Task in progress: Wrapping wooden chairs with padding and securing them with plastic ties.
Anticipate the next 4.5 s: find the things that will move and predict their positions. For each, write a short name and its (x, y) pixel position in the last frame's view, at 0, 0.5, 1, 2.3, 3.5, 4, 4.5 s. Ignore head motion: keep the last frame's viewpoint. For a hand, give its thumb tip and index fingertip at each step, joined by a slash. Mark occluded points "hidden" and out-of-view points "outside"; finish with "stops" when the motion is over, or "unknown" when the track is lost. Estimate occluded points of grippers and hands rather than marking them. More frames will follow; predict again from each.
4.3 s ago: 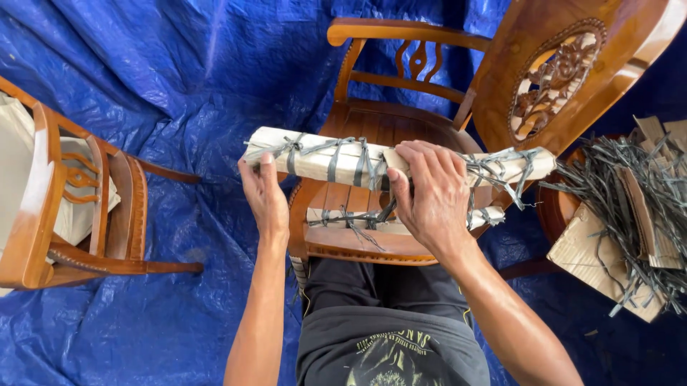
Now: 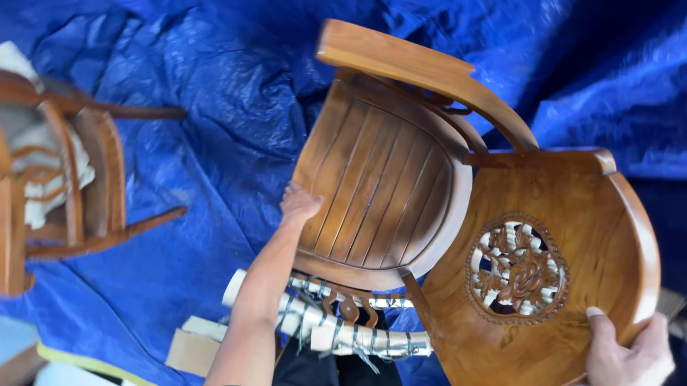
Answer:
wooden armchair with one padded armrest: (413, 204) (426, 170) hidden (390, 201) stops
large corrugated cardboard sheet: (27, 145) (27, 145) (27, 145) (23, 115) outside outside (105, 260)
left hand: (323, 194)/(294, 185) (290, 311)/(290, 288) (188, 348)/(190, 340) (13, 360)/(26, 352) outside unknown
right hand: (596, 314)/(622, 325) (592, 289)/(618, 294) unknown

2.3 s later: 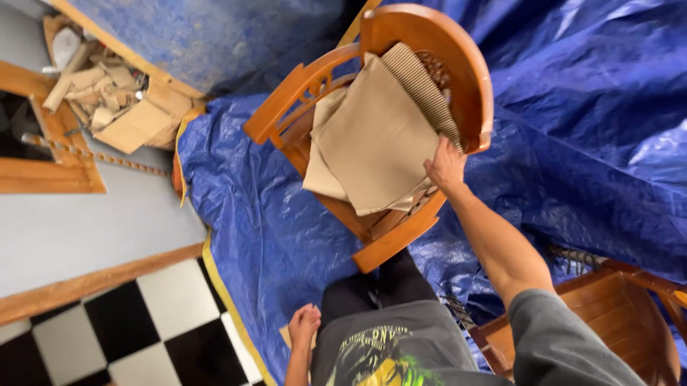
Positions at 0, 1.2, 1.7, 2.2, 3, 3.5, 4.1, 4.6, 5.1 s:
large corrugated cardboard sheet: (381, 134) (332, 224) (379, 261) (443, 321) (437, 365) outside outside outside outside
left hand: (311, 304)/(312, 301) (296, 254)/(316, 247) outside (344, 369)/(340, 344) (328, 351)/(343, 334) (384, 327)/(387, 308) (482, 369)/(486, 347) (459, 366)/(461, 359) outside/(579, 385)
right hand: (426, 155)/(441, 130) (337, 260)/(356, 249) (363, 312)/(385, 286) outside outside outside outside outside outside

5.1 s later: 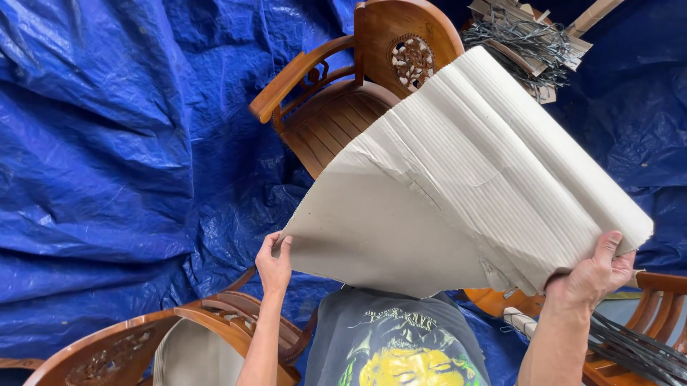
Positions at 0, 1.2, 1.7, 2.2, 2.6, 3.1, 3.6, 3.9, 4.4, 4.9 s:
large corrugated cardboard sheet: (451, 188) (409, 52) (422, 49) (421, 48) (417, 45) (416, 54) (416, 46) (413, 41) (408, 40) (409, 46)
left hand: (289, 236)/(285, 234) (330, 128)/(308, 117) (379, 259)/(366, 258) (407, 161)/(398, 160) (476, 128)/(462, 127) (479, 89)/(455, 91) (492, 75)/(450, 81) (489, 52)/(448, 63) (479, 58)/(447, 59) (477, 56)/(447, 60)
right hand: (615, 234)/(612, 227) (537, 27)/(536, 25) (498, 67)/(511, 67) (438, 43)/(447, 9) (439, 40)/(442, 13) (431, 32)/(435, 8) (426, 32)/(432, 14) (417, 22)/outside (406, 16)/outside (405, 18)/outside

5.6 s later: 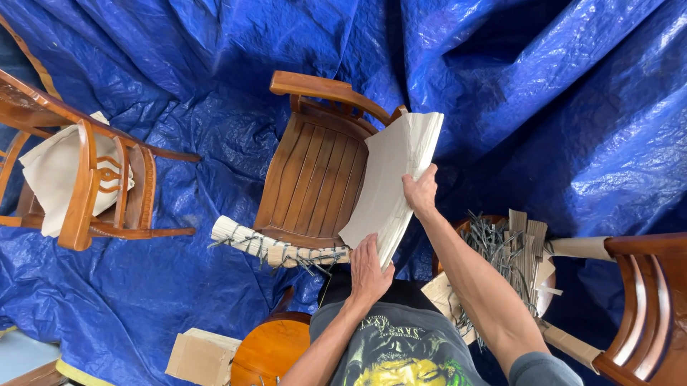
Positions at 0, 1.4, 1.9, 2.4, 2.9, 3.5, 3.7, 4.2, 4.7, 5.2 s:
wooden armchair with one padded armrest: (327, 182) (324, 182) (322, 181) (319, 202) stops
large corrugated cardboard sheet: (395, 184) (397, 186) (393, 184) (388, 213) stops
left hand: (390, 265)/(374, 234) (299, 261)/(284, 232) (283, 271)/(279, 241) (283, 293)/(277, 261) (311, 282)/(308, 257) (384, 310)/(370, 263) (383, 306)/(370, 260) (368, 291)/(369, 259) stops
right hand: (405, 176)/(426, 168) (389, 218)/(416, 212) (388, 217)/(418, 212) (385, 246)/(406, 238) (388, 221)/(424, 214) (401, 205)/(423, 201) (399, 205)/(419, 206) stops

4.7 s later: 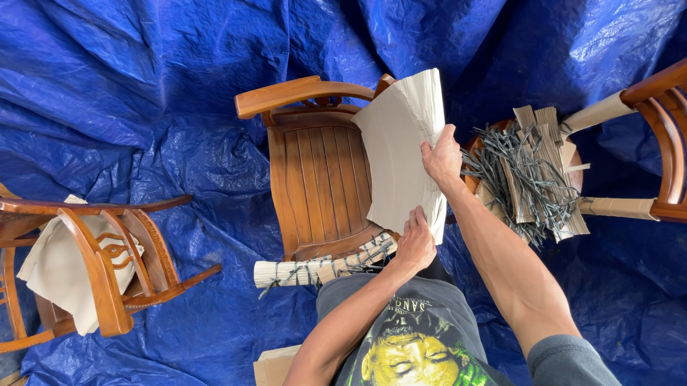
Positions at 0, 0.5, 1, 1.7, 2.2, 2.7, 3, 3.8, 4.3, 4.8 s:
left hand: (429, 238)/(416, 207) (428, 237)/(416, 207) (429, 238)/(416, 207) (428, 240)/(416, 208) (427, 239)/(416, 207) (426, 235)/(417, 206) (428, 235)/(418, 208) (449, 238)/(414, 207) (405, 256)/(392, 250) (383, 295)/(378, 304)
right hand: (423, 142)/(443, 136) (423, 142)/(442, 136) (422, 142)/(441, 136) (422, 143)/(442, 136) (419, 131)/(454, 98) (422, 126)/(430, 98) (423, 126)/(432, 97) (431, 190)/(452, 167) (448, 215)/(457, 196) (475, 263)/(478, 260)

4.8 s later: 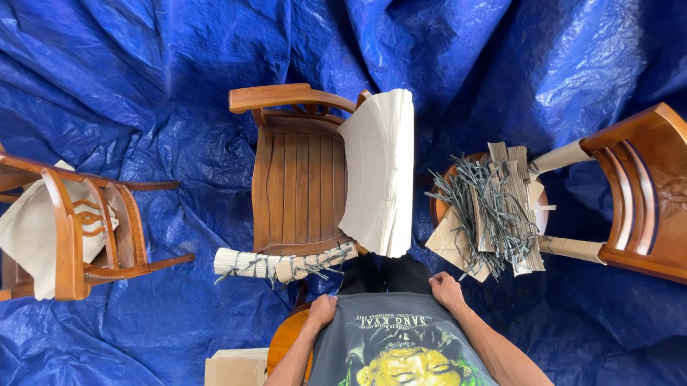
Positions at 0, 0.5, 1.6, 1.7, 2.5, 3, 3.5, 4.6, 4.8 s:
left hand: (338, 296)/(333, 305) (341, 294)/(336, 303) (372, 278)/(364, 282) (380, 274)/(371, 276) (428, 276)/(423, 275) (404, 278)/(401, 280) (436, 338)/(434, 339) outside outside
right hand: (430, 277)/(434, 275) (428, 271)/(427, 272) (475, 306)/(470, 305) (490, 320)/(484, 319) (437, 365)/(432, 363) (491, 363)/(487, 363) (543, 305)/(539, 303) outside outside

